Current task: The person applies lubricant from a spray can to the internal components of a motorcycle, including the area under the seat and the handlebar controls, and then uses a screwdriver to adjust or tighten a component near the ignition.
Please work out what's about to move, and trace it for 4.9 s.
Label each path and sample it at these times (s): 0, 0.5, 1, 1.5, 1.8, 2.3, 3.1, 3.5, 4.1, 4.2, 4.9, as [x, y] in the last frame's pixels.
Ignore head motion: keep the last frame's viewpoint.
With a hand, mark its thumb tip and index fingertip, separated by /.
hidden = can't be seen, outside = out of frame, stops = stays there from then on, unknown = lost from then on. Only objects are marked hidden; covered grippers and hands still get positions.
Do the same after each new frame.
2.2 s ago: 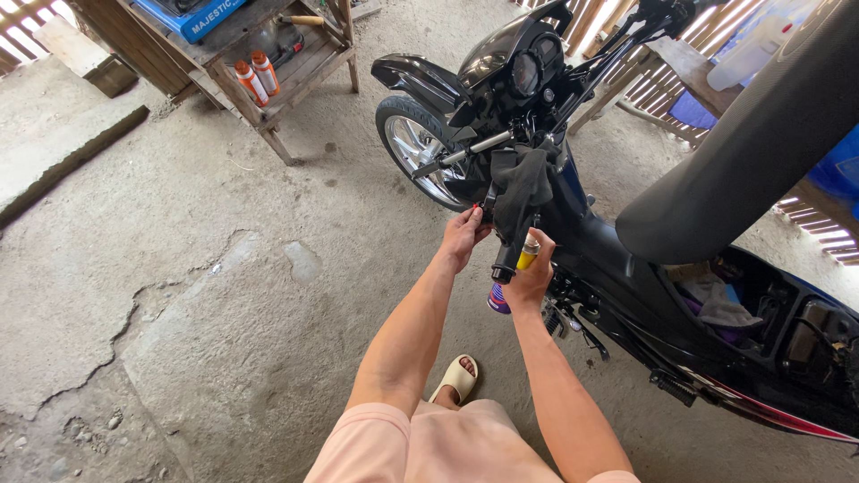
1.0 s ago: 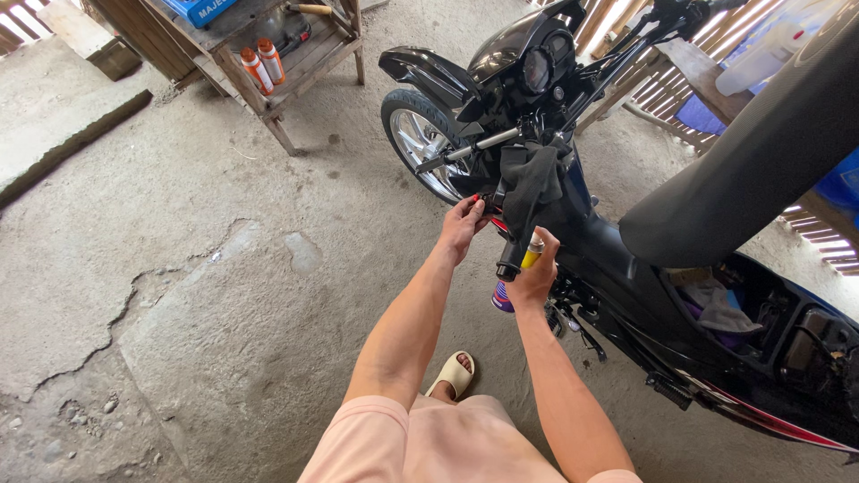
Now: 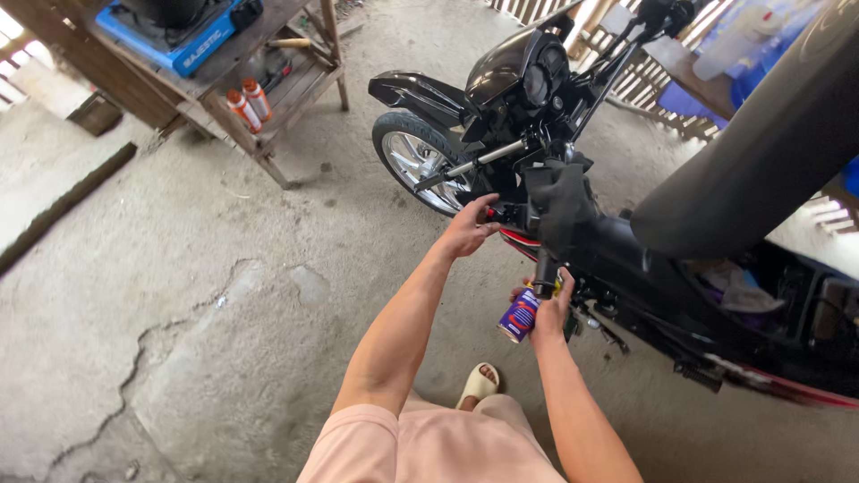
yellow and purple spray can with red straw: [526, 309] [494, 280] [494, 278] [495, 281] [498, 279] [497, 284] [505, 293] [503, 289] stops
left hand: [500, 226]/[499, 195] [501, 225]/[509, 201] [500, 231]/[507, 208] [500, 229]/[507, 209] [501, 233]/[508, 215] [494, 222]/[499, 212] [489, 222]/[491, 205] stops
right hand: [540, 278]/[557, 268] [488, 270]/[507, 256] [489, 267]/[508, 253] [489, 271]/[510, 258] [491, 270]/[513, 255] [489, 272]/[513, 261] [496, 280]/[526, 273] [495, 278]/[520, 270] [497, 277]/[517, 260] stops

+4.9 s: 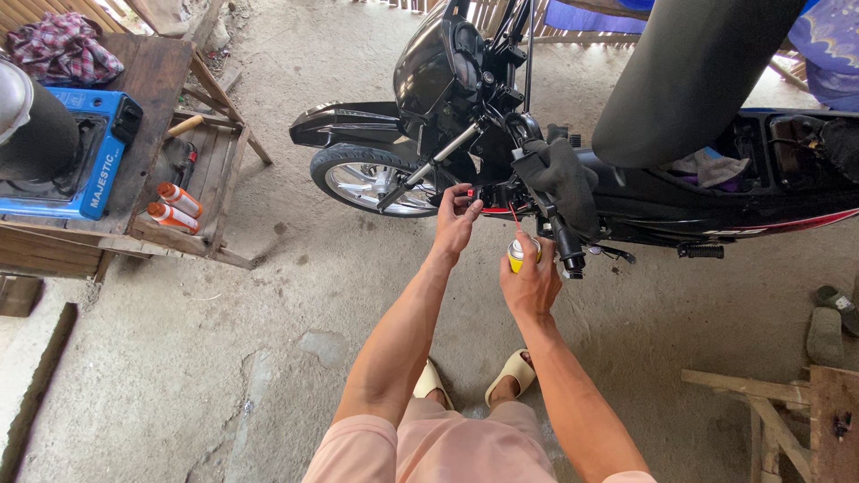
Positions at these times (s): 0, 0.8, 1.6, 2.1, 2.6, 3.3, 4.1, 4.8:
yellow and purple spray can with red straw: [519, 256] [539, 290] [587, 229] [592, 201] [591, 206] [595, 208] [607, 210] [619, 205]
black switch housing with red button: [482, 195] [487, 199] hidden hidden hidden hidden [512, 177] [559, 124]
left hand: [481, 202]/[471, 185] [492, 213]/[467, 199] [493, 185]/[485, 172] [490, 186]/[483, 176] [484, 187]/[482, 177] [487, 187]/[479, 178] [530, 190]/[496, 179] [564, 146]/[526, 141]
right hand: [507, 256]/[520, 233] [532, 267]/[567, 257] [570, 215]/[590, 186] [570, 193]/[587, 166] [569, 203]/[584, 175] [572, 200]/[589, 170] [587, 197]/[606, 169] [602, 192]/[617, 163]

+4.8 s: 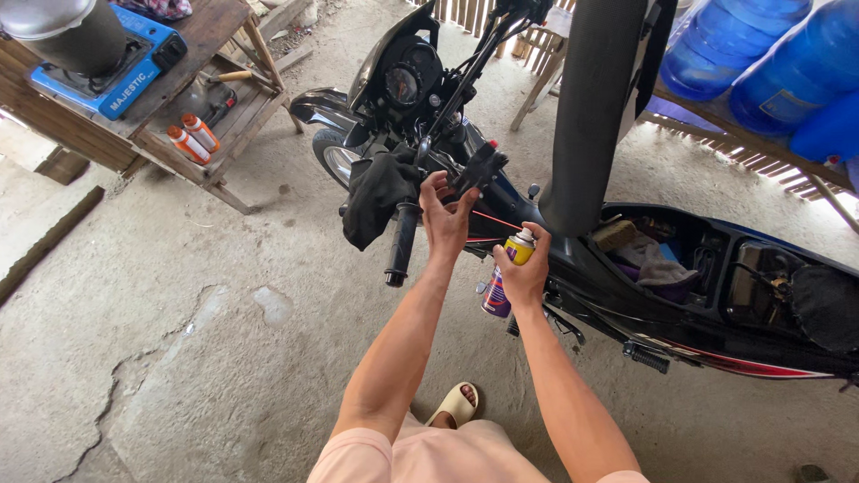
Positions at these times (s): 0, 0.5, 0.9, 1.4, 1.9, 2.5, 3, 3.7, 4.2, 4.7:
yellow and purple spray can with red straw: [510, 270] [522, 267] [495, 258] [483, 249] stops
black switch housing with red button: [479, 169] [456, 206] [445, 208] [444, 210] [445, 210] [442, 208] [443, 208] [443, 208] [440, 209] [436, 211]
left hand: [477, 192]/[443, 174] [479, 200]/[446, 194] [471, 210]/[440, 198] [465, 214]/[444, 204] [466, 211]/[450, 209] [468, 203]/[463, 208] [466, 203]/[462, 207] [468, 206]/[460, 211] [464, 207]/[457, 205] [456, 209]/[427, 202]
right hand: [497, 249]/[523, 227] [510, 244]/[540, 220] [479, 243]/[498, 217] [469, 239]/[483, 213] [472, 239]/[490, 214] [462, 243]/[478, 216] stops

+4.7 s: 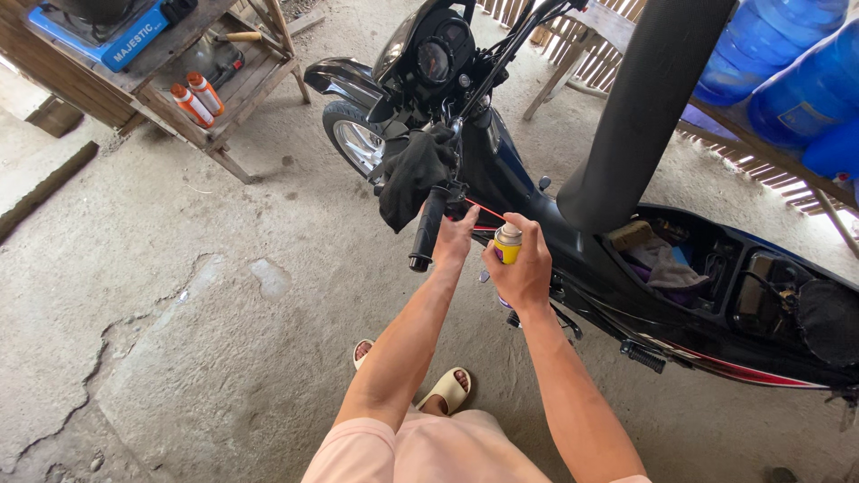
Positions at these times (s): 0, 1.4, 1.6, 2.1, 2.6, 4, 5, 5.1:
yellow and purple spray can with red straw: [507, 254] [493, 248] [491, 247] [493, 247] [559, 273] [499, 247] stops
left hand: [477, 205]/[447, 195] [476, 211]/[443, 200] [478, 211]/[443, 195] [478, 210]/[446, 197] [483, 206]/[472, 205] stops
right hand: [490, 241]/[511, 216] [477, 242]/[492, 212] [475, 242]/[492, 212] [474, 239]/[492, 210] [581, 247]/[568, 248] [480, 235]/[499, 203] stops

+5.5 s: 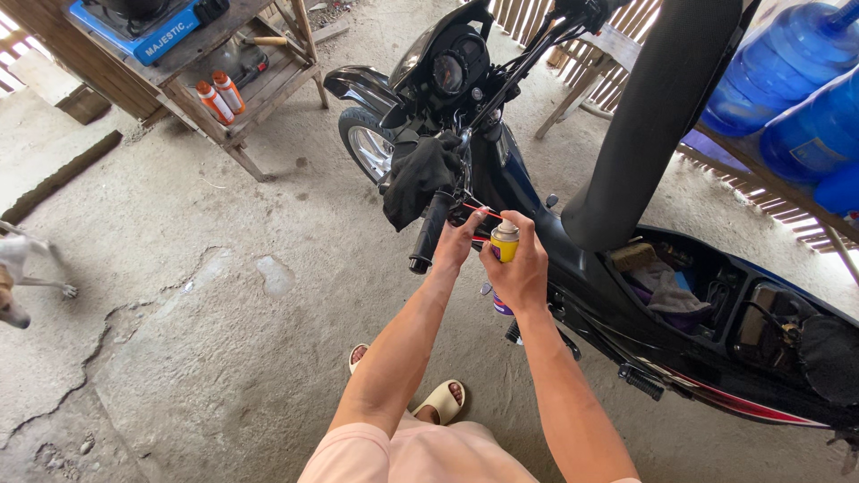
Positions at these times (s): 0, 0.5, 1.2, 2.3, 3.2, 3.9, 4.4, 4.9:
yellow and purple spray can with red straw: [505, 256] [505, 257] [502, 257] [502, 257] [533, 277] [536, 279] [521, 280] [502, 267]
black switch housing with red button: [460, 213] [460, 214] [459, 215] [459, 214] [461, 222] [480, 203] [470, 193] [474, 191]
left hand: [483, 212]/[478, 211] [483, 213]/[476, 213] [483, 213]/[479, 213] [484, 212]/[477, 214] [483, 226]/[469, 216] [466, 201]/[470, 207] [448, 203]/[474, 198] [452, 202]/[476, 197]
right hand: [486, 243]/[507, 213] [487, 243]/[508, 214] [483, 246]/[503, 216] [483, 243]/[505, 214] [517, 250]/[546, 225] [521, 254]/[553, 229] [503, 260]/[532, 234] [484, 249]/[509, 224]

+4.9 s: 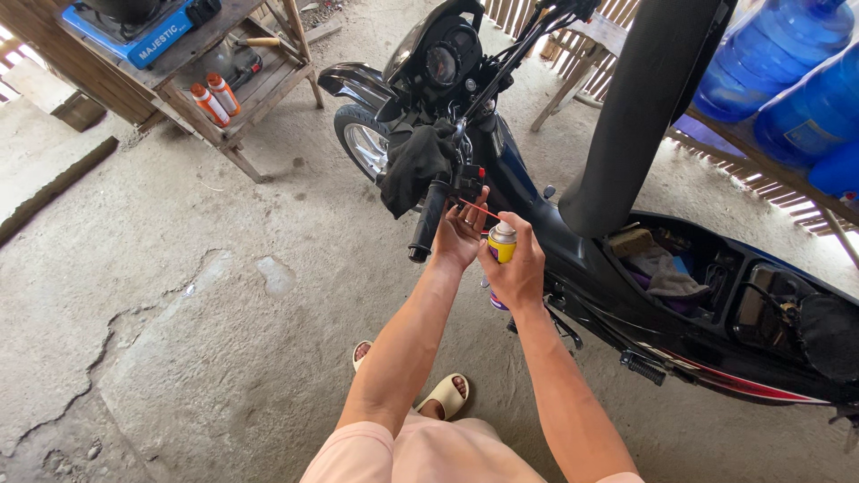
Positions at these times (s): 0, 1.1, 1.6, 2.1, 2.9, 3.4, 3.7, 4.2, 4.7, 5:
yellow and purple spray can with red straw: [501, 258] [536, 280] [525, 276] [531, 264] [557, 254] stops
black switch housing with red button: [470, 184] [464, 205] [468, 211] [470, 210] [452, 221] [450, 228] [447, 229] [444, 227] [449, 216] [454, 213]
left hand: [448, 196]/[472, 190] [439, 207]/[450, 206] [457, 193]/[462, 198] [444, 201]/[471, 206] [435, 231]/[445, 227] [456, 225]/[452, 231] [454, 228]/[451, 230] [427, 238]/[439, 231] [439, 241]/[432, 237] [429, 238]/[438, 242]
right hand: [482, 241]/[506, 214] [524, 255]/[555, 232] [513, 249]/[545, 227] [514, 241]/[544, 216] [529, 241]/[549, 208] [530, 245]/[548, 211] [530, 248]/[548, 215] [530, 251]/[546, 218] [533, 247]/[550, 215] [533, 244]/[552, 213]

